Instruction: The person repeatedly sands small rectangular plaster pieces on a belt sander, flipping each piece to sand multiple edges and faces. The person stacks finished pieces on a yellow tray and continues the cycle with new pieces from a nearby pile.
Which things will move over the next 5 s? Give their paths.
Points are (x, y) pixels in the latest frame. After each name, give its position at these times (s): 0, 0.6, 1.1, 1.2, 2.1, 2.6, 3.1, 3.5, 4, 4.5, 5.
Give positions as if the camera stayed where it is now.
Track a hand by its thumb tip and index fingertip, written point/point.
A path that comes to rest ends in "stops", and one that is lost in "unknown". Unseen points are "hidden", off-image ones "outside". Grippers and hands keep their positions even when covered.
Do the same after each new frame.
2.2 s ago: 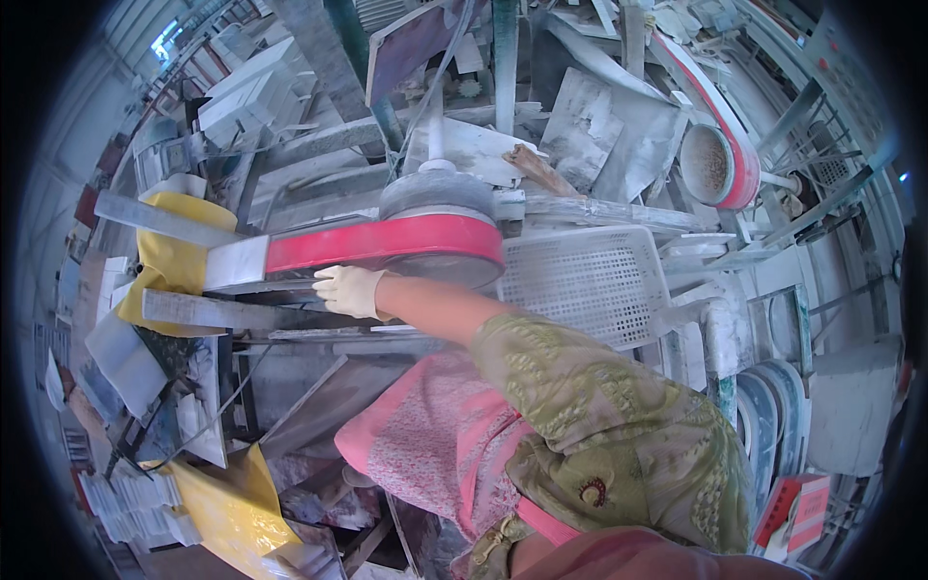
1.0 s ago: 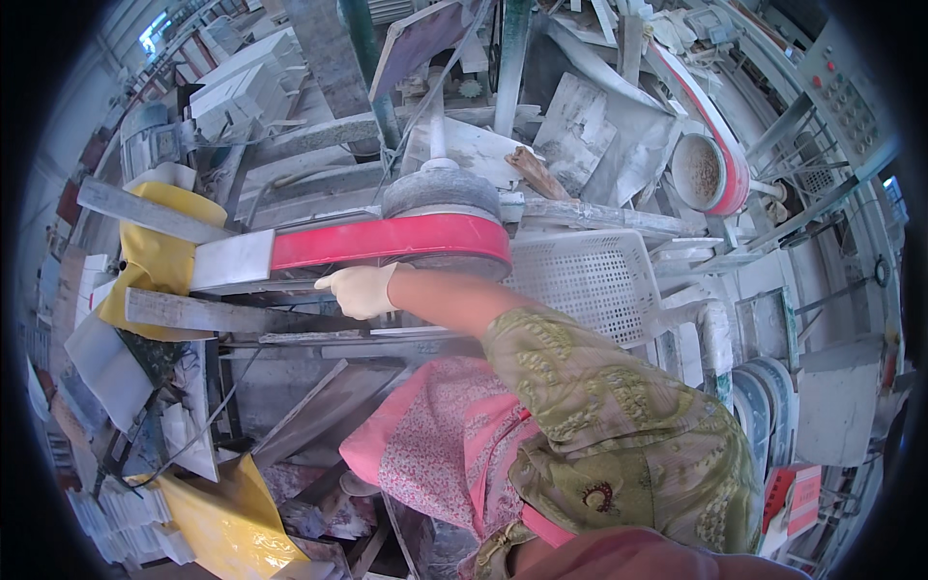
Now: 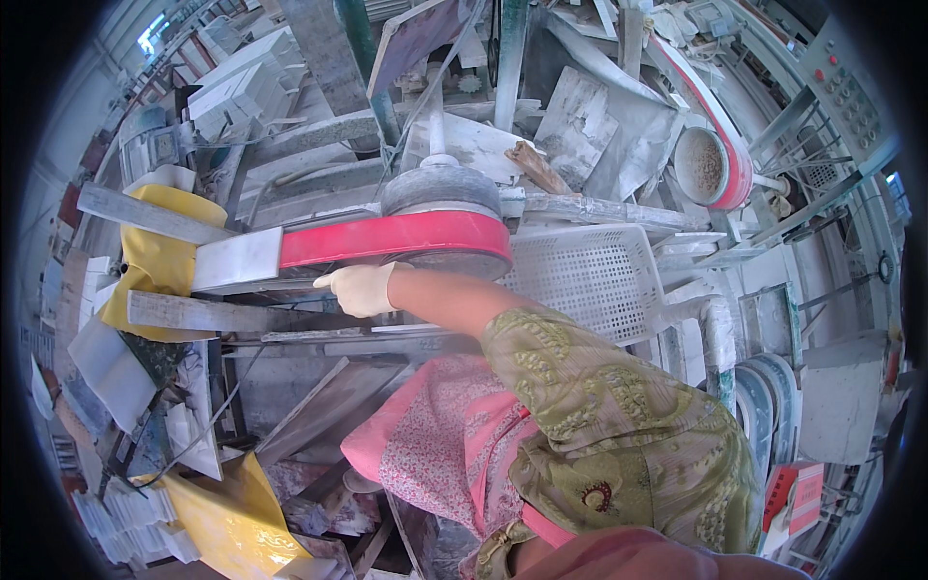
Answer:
left hand: outside (292, 571)/outside (293, 566)/outside (293, 569)/outside (295, 560)/outside stops
right hand: (355, 295)/(369, 294) (354, 297)/(359, 297) (355, 302)/(357, 303) (356, 300)/(348, 302) (363, 285)/(371, 274) stops

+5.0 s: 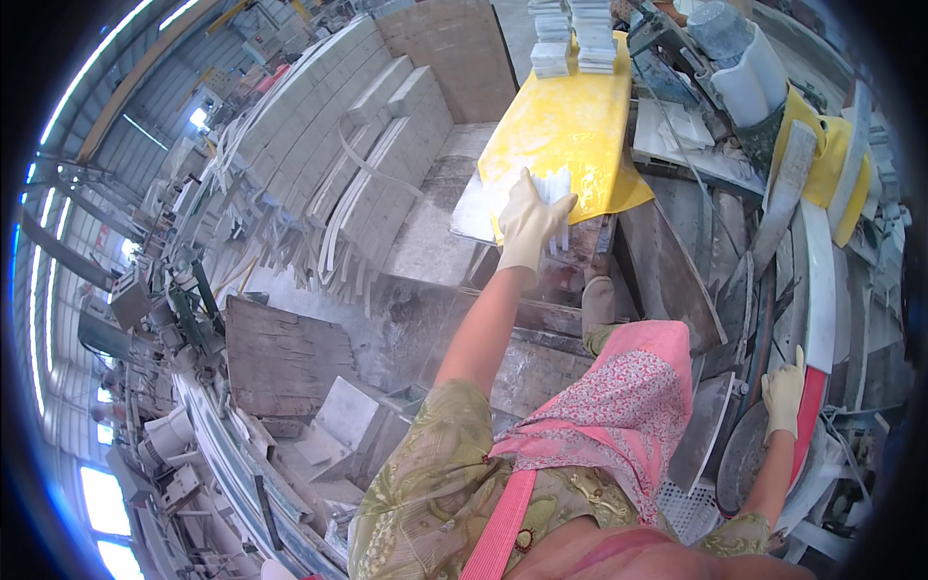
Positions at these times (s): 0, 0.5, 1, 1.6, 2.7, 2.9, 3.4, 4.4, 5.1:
small white rectangular tile: (821, 345) (821, 345) (821, 345) (821, 345) (821, 345) (821, 345) (821, 345) (826, 386) (821, 353)
left hand: (571, 199)/(517, 170) (567, 196)/(511, 172) (555, 196)/(508, 168) (556, 196)/(508, 168) (554, 194)/(510, 168) (554, 195)/(511, 168) (555, 195)/(508, 167) (557, 188)/(515, 167) (559, 195)/(504, 170)
right hand: (769, 374)/(772, 383) (770, 370)/(769, 379) (760, 377)/(761, 389) (761, 378)/(761, 390) (758, 376)/(760, 390) (758, 377)/(760, 389) (759, 376)/(761, 387) (807, 389)/(826, 366) (816, 349)/(833, 330)

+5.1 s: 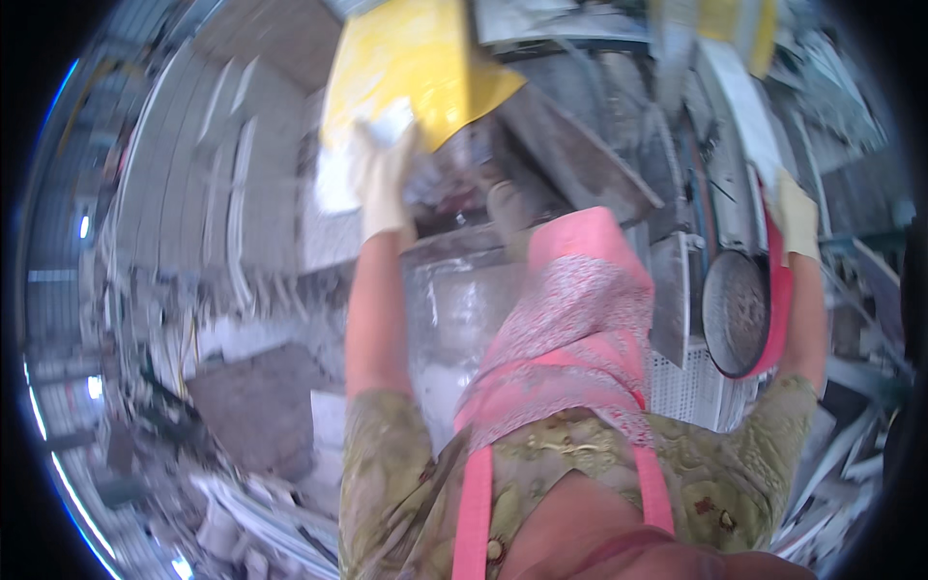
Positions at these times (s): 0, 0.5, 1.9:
small white rectangular tile: (776, 193) (437, 115) (418, 134)
left hand: (414, 124)/(350, 125) (430, 118)/(370, 117) (429, 132)/(381, 135)
right hand: (766, 186)/(777, 163) (465, 97)/(471, 100) (447, 152)/(444, 141)

